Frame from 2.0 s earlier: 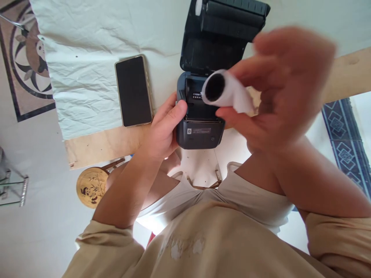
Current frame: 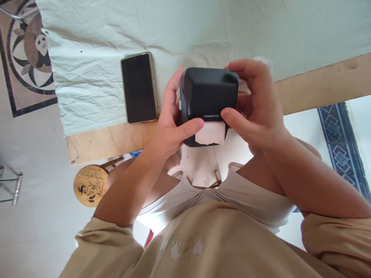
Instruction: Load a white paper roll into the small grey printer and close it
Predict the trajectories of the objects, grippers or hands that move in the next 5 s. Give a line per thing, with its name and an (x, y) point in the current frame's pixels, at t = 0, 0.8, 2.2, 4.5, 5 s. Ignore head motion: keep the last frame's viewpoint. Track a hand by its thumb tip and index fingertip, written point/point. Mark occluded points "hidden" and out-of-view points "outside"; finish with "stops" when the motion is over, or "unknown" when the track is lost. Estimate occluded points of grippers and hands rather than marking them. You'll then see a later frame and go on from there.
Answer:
white paper roll with narrow core: (262, 64) (262, 64) hidden (253, 72) (253, 80)
left hand: (206, 117)/(190, 73) (199, 104)/(199, 91) (172, 85)/(203, 91) (194, 97)/(206, 94) (195, 97)/(206, 92)
right hand: (222, 113)/(226, 71) (213, 118)/(217, 71) (219, 111)/(229, 67) (240, 86)/(247, 50) (252, 100)/(260, 40)

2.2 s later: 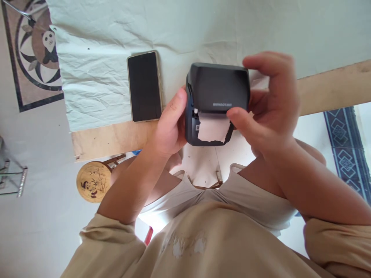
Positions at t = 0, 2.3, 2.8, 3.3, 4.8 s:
white paper roll with narrow core: hidden (262, 72) (264, 80) (224, 94) (216, 106)
left hand: (180, 84)/(211, 91) (202, 97)/(214, 94) (204, 97)/(215, 92) (204, 97)/(213, 93) (214, 117)/(189, 66)
right hand: (228, 112)/(241, 67) (248, 87)/(257, 49) (263, 101)/(278, 40) (232, 103)/(228, 97) (218, 123)/(221, 102)

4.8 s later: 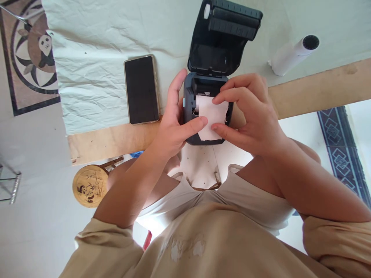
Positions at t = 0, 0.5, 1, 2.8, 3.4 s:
small grey printer: (208, 103) (210, 104) (212, 105) (218, 104) (218, 104)
left hand: (209, 119)/(184, 69) (209, 128)/(189, 71) (200, 108)/(191, 70) unknown
right hand: (213, 124)/(215, 104) (249, 86)/(252, 57) (218, 111)/(224, 65) (221, 109)/(231, 70) (220, 111)/(231, 69)

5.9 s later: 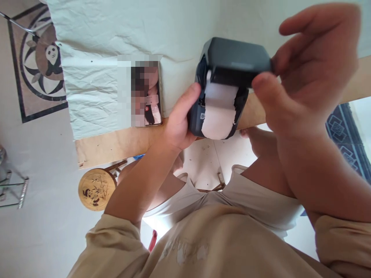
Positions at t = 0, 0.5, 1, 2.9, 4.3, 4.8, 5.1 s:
white paper roll with narrow core: (221, 97) (223, 94) (305, 56) hidden (257, 70) stops
white paper roll with wide black core: (292, 56) (292, 56) hidden (242, 81) (224, 99) hidden hidden
left hand: (196, 78)/(218, 92) (202, 86)/(212, 90) (203, 86)/(211, 93) (206, 85)/(211, 91) (220, 111)/(213, 75) (206, 93)/(207, 76) (211, 97)/(217, 94)
right hand: (257, 74)/(272, 37) (232, 92)/(229, 83) (327, 36)/outside (235, 105)/(253, 64) (272, 78)/outside (236, 118)/(250, 65) (229, 117)/(239, 63)

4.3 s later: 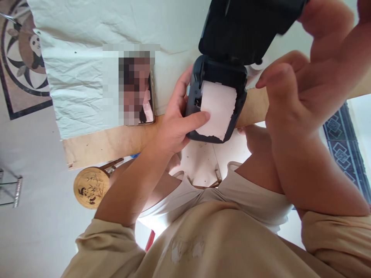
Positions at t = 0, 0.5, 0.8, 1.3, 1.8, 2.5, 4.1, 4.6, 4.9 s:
white paper roll with wide black core: (219, 97) hidden hidden hidden hidden hidden hidden (316, 34) (290, 50)
left hand: (215, 110)/(207, 70) (200, 90)/(201, 71) (204, 95)/(211, 92) (202, 95)/(209, 103) (202, 94)/(207, 87) (179, 82)/(203, 92) (195, 84)/(206, 91) (197, 80)/(207, 92) (188, 79)/(210, 86)

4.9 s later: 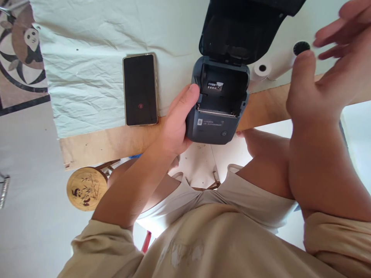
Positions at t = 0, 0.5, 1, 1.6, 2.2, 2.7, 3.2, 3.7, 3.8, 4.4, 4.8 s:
white paper roll with narrow core: (259, 73) (269, 71) (241, 78) (224, 102) (223, 100) hidden hidden hidden hidden hidden (220, 93)
left hand: (195, 82)/(217, 89) (195, 82)/(215, 92) (201, 83)/(210, 93) (203, 89)/(208, 86) (219, 116)/(202, 67) (220, 118)/(195, 62) (207, 89)/(211, 87) (196, 80)/(219, 85) (190, 76)/(221, 85) (186, 83)/(199, 98) (197, 85)/(216, 92)
right hand: (294, 63)/(320, 14) (265, 83)/(278, 42) (236, 94)/(245, 72) (227, 116)/(227, 121) (282, 54)/(300, 2) (239, 103)/(238, 96) (231, 113)/(249, 48) (233, 115)/(241, 55) (232, 112)/(239, 56) (225, 121)/(240, 51) (289, 45)/(296, 63)

